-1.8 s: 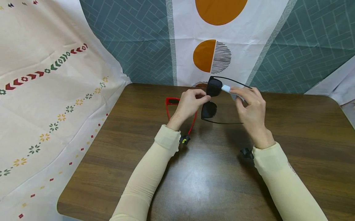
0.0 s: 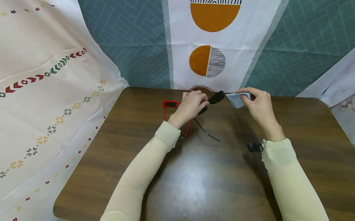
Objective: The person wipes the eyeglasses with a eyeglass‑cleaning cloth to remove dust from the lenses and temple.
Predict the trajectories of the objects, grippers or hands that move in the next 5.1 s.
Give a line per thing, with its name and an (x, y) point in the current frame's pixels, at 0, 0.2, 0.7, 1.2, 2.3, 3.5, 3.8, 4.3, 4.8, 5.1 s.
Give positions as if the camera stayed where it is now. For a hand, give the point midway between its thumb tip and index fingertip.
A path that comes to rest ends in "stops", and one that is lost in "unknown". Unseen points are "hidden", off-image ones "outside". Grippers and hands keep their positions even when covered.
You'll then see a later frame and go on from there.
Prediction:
black sunglasses: (209, 103) (211, 103) (215, 103) (218, 106) (220, 110) (217, 110) stops
light blue cleaning cloth: (237, 99) (240, 96) (245, 95) (239, 95) (230, 97) (219, 102) (215, 101) (210, 104) stops
left hand: (206, 104) (208, 104) (211, 103) (215, 107) (218, 107) (163, 98) (163, 101) (163, 104) (164, 102) (165, 101)
right hand: (238, 93) (242, 90) (246, 89) (241, 88) (232, 91) (218, 96) (215, 96) (209, 99) stops

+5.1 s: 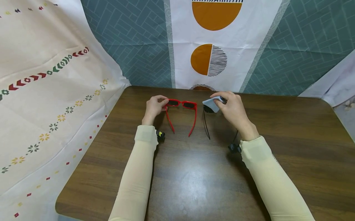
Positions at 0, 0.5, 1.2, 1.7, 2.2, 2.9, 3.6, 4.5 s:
red-framed sunglasses: (181, 104) (181, 104) (181, 103) (181, 102) (180, 104) (182, 103) (194, 103) (205, 110)
light blue cleaning cloth: (212, 103) (212, 103) (211, 105) (211, 105) (211, 105) (205, 102) (209, 96) (208, 100)
left hand: (167, 100) (166, 99) (164, 97) (165, 97) (165, 99) (168, 95) (179, 91) (198, 96)
right hand: (212, 99) (211, 100) (210, 101) (210, 101) (209, 101) (204, 98) (207, 91) (202, 100)

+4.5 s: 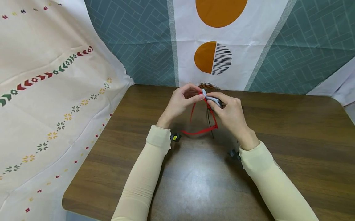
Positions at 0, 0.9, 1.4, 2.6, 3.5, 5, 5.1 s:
light blue cleaning cloth: (211, 99) (213, 97) (216, 94) (206, 104) (210, 96) (221, 96) (212, 100)
left hand: (201, 95) (204, 92) (199, 90) (192, 86) (197, 90) stops
right hand: (206, 99) (208, 96) (216, 91) (205, 108) (208, 98) (221, 93) (214, 98)

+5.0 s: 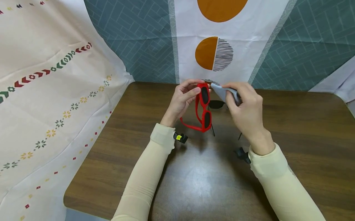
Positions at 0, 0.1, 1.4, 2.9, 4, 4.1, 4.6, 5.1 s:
light blue cleaning cloth: (223, 92) (214, 97) (213, 106) (216, 106) (211, 102) (211, 102) (211, 110) (212, 103)
right hand: (223, 89) (216, 95) (212, 103) (213, 103) (210, 102) (210, 103) (209, 107) (213, 102)

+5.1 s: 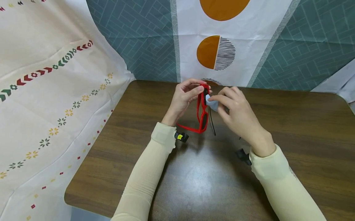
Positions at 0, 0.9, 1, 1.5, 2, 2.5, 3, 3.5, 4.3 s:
red-framed sunglasses: (204, 109) (203, 109) (203, 109) (203, 109) (203, 108) (202, 108) (203, 107) (206, 109) (199, 103)
light blue cleaning cloth: (213, 103) (213, 101) (213, 101) (212, 100) (213, 99) (213, 103) (230, 91) (213, 93) (220, 93)
left hand: (202, 86) (203, 87) (203, 87) (203, 86) (203, 86) (203, 86) (201, 85) (203, 86) (194, 79)
right hand: (214, 102) (211, 103) (210, 104) (211, 102) (210, 101) (210, 104) (231, 84) (209, 92) (222, 92)

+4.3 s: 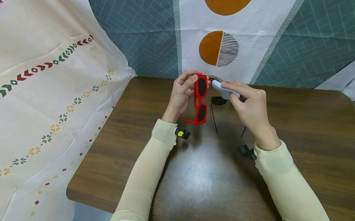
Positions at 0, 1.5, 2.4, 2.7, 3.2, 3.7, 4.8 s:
red-framed sunglasses: (201, 100) (201, 98) (195, 89) (193, 90) (197, 92) (195, 92) (194, 91)
light blue cleaning cloth: (224, 90) (217, 95) (205, 111) (226, 100) (206, 101) (202, 102) (218, 103)
left hand: (196, 76) (195, 74) (181, 67) (181, 67) (186, 69) (184, 68) (183, 68)
right hand: (225, 89) (219, 93) (208, 113) (226, 97) (205, 101) (199, 105) (214, 98)

